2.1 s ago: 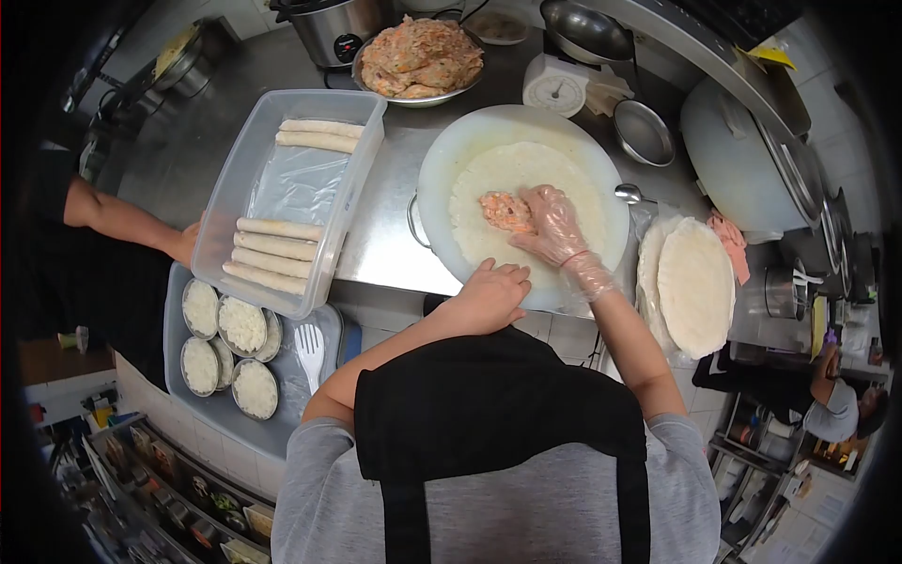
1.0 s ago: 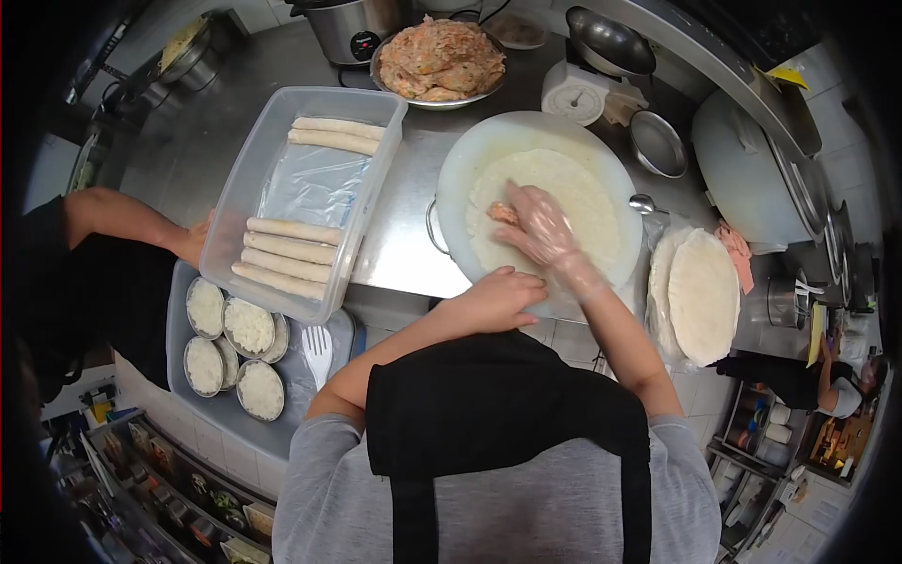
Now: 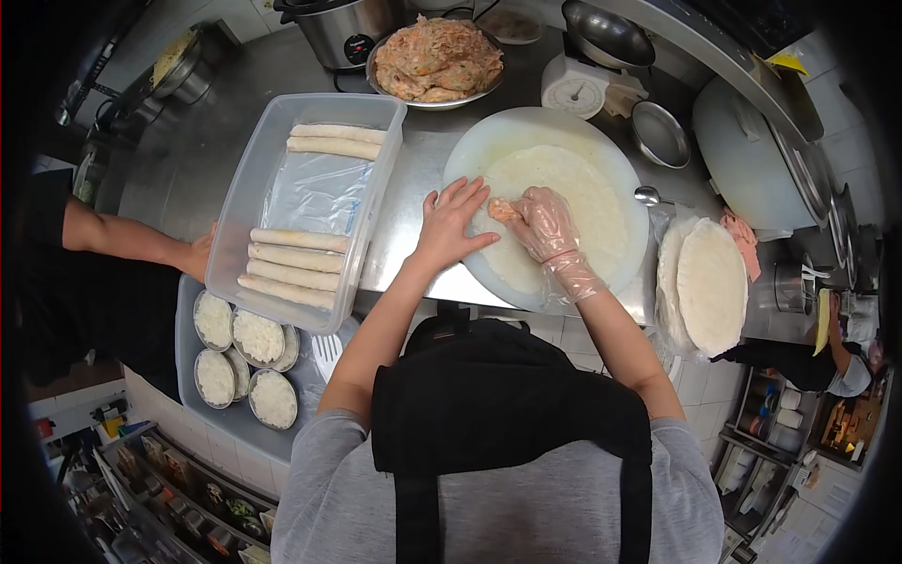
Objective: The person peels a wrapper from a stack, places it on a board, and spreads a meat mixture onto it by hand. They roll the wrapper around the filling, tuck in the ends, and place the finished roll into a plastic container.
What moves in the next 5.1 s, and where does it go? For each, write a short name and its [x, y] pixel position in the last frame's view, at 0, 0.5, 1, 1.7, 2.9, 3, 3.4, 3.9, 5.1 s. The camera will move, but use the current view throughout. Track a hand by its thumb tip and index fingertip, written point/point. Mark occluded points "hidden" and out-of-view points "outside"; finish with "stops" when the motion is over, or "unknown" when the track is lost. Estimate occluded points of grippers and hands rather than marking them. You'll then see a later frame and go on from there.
portion of pink meat filling: [505, 211] [530, 220] [520, 216] [526, 219] [528, 220] [529, 220] [533, 221] [534, 222] [543, 226]
right hand: [510, 222]/[515, 208] [500, 221]/[507, 200] [526, 229]/[528, 212] [536, 234]/[541, 214] [547, 233]/[548, 214] [550, 233]/[551, 211] [556, 242]/[560, 215] [563, 236]/[562, 212] [584, 247]/[588, 223]

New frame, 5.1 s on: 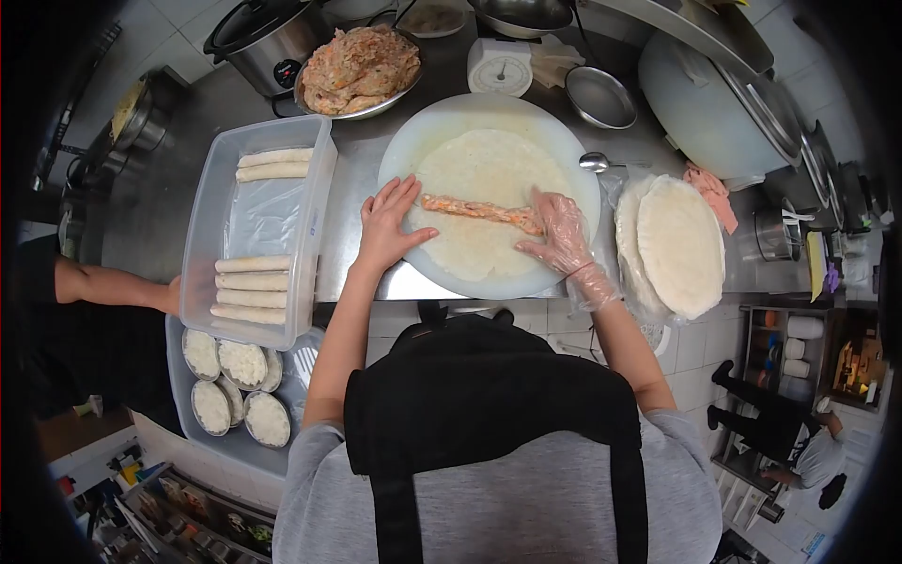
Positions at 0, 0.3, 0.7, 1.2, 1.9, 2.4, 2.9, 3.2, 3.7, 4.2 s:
thin round spring roll wrapper: [490, 197] [490, 197] [490, 197] [490, 197] [490, 197] [490, 197] [490, 197] [490, 197] [482, 192] [497, 179]
left hand: [434, 236]/[418, 184] [435, 236]/[418, 184] [435, 237]/[417, 183] [434, 236]/[418, 184] [433, 235]/[418, 184] [433, 236]/[418, 183] [435, 235]/[417, 183] [434, 236]/[417, 184] [450, 273]/[454, 257] [463, 261]/[461, 253]
right hand: [528, 226]/[528, 200] [522, 227]/[525, 206] [530, 223]/[530, 200] [538, 240]/[541, 207] [544, 229]/[541, 206] [550, 240]/[554, 207] [453, 226]/[455, 193] [434, 214]/[436, 195] [563, 244]/[583, 209] [492, 223]/[497, 203]

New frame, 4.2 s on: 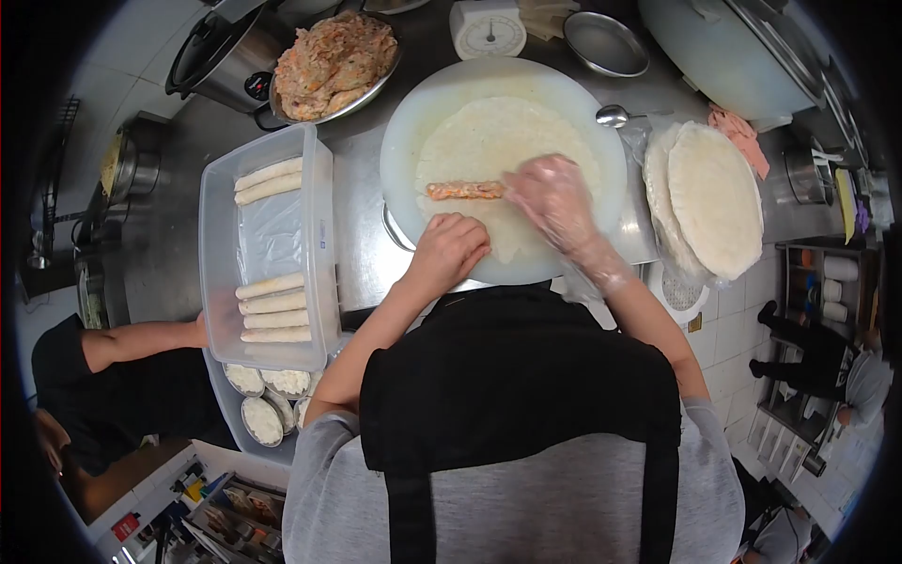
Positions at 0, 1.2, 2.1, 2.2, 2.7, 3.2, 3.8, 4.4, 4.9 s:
thin round spring roll wrapper: [505, 166] [493, 148] [483, 156] [488, 166] [493, 142] [501, 148] [496, 152] [500, 160] [498, 160]
left hand: [485, 249]/[482, 241] [491, 189]/[495, 160] [471, 185]/[468, 163] [480, 185]/[478, 162] [539, 188]/[531, 166] [569, 194]/[564, 173] [560, 190]/[553, 166] [453, 187]/[447, 168] [470, 191]/[466, 169]
right hand: [510, 205]/[512, 182] [548, 148]/[550, 134] [488, 168]/[493, 158] [493, 144]/[498, 137] [516, 109]/[521, 105] [514, 113]/[520, 103] [512, 116]/[521, 102] stops

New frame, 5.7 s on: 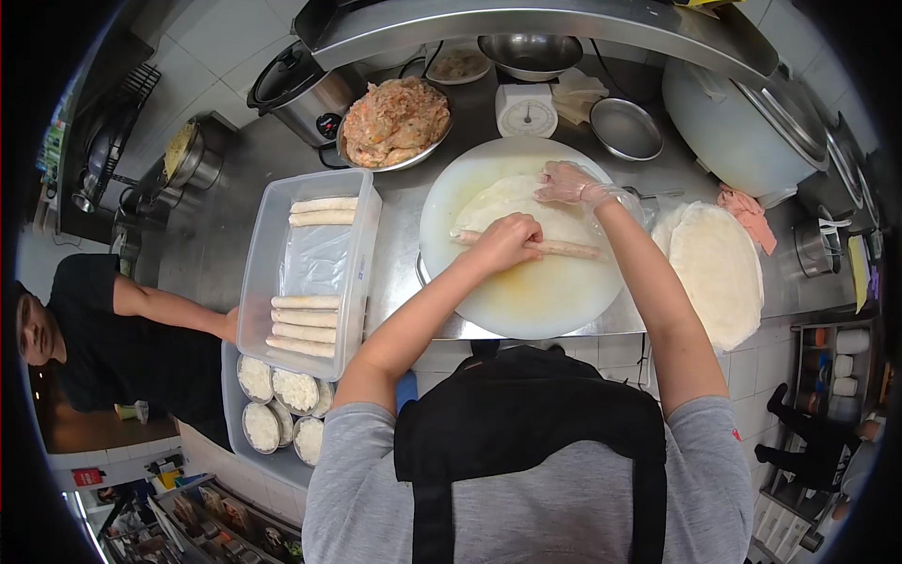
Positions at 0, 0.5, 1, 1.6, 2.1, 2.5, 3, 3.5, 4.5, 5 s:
thin round spring roll wrapper: [543, 234] [517, 222] [521, 228] [525, 234] [520, 232] [516, 232] [529, 232] [528, 223] stops
left hand: [537, 258]/[534, 240] [559, 261]/[554, 243] [598, 270]/[591, 250] [481, 250]/[480, 232] [478, 251]/[477, 236] [493, 254]/[489, 235] [488, 248]/[489, 232] [501, 242]/[508, 226] [512, 241]/[516, 228] [510, 230]/[511, 226]

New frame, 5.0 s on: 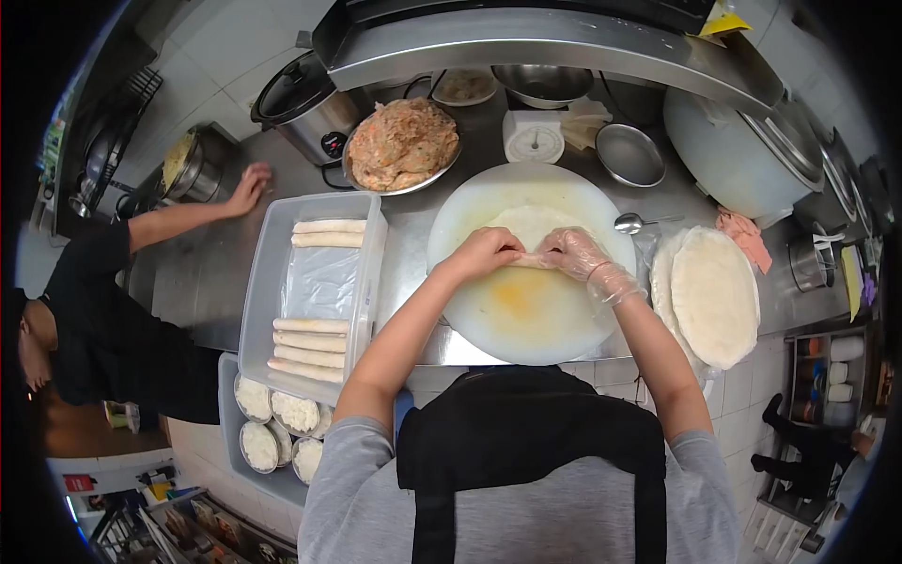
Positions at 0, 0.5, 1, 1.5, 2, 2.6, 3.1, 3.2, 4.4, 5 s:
thin round spring roll wrapper: [530, 250] [526, 242] [534, 244] [541, 239] [549, 239] [540, 273] [539, 276] [539, 277] hidden [537, 275]
left hand: [517, 257]/[519, 253] [527, 276]/[534, 256] [525, 269]/[535, 249] [529, 266]/[544, 243] [530, 247]/[544, 234] [561, 320]/[552, 272] [556, 322]/[539, 274] [549, 320]/[531, 274] unknown
right hand: [544, 259]/[545, 256] [546, 258]/[547, 255] [554, 248]/[555, 244] [573, 253]/[567, 245] [570, 245]/[564, 235] [584, 248]/[575, 244] [614, 166]/[624, 160] [597, 197]/[610, 189] [626, 165]/[638, 145] [520, 249]/[537, 226]

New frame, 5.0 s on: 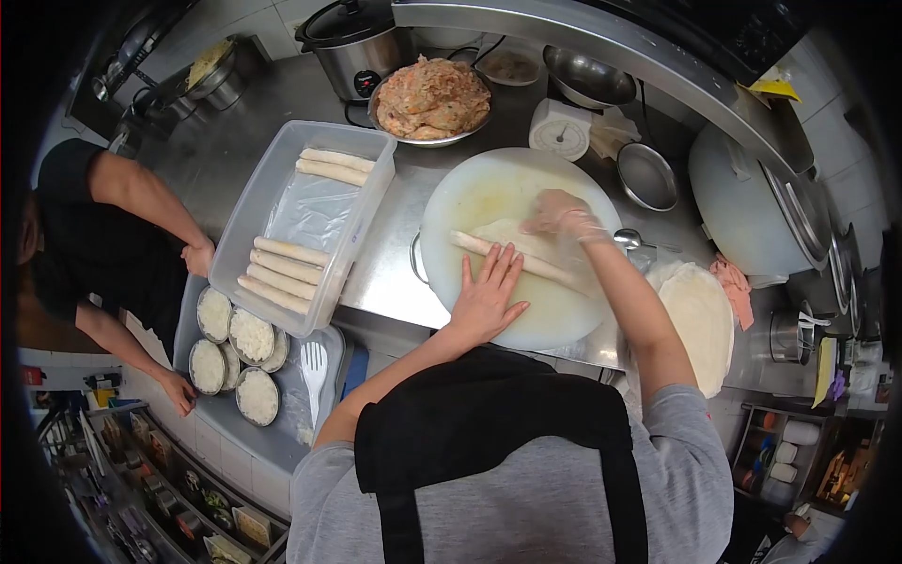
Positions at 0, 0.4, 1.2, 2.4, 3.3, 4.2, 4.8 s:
right hand: [519, 230]/[541, 214] [523, 239]/[536, 218] [642, 179]/[659, 171] [507, 225]/[525, 218] [527, 228]/[553, 218] [513, 225]/[537, 213] [640, 180]/[658, 176]

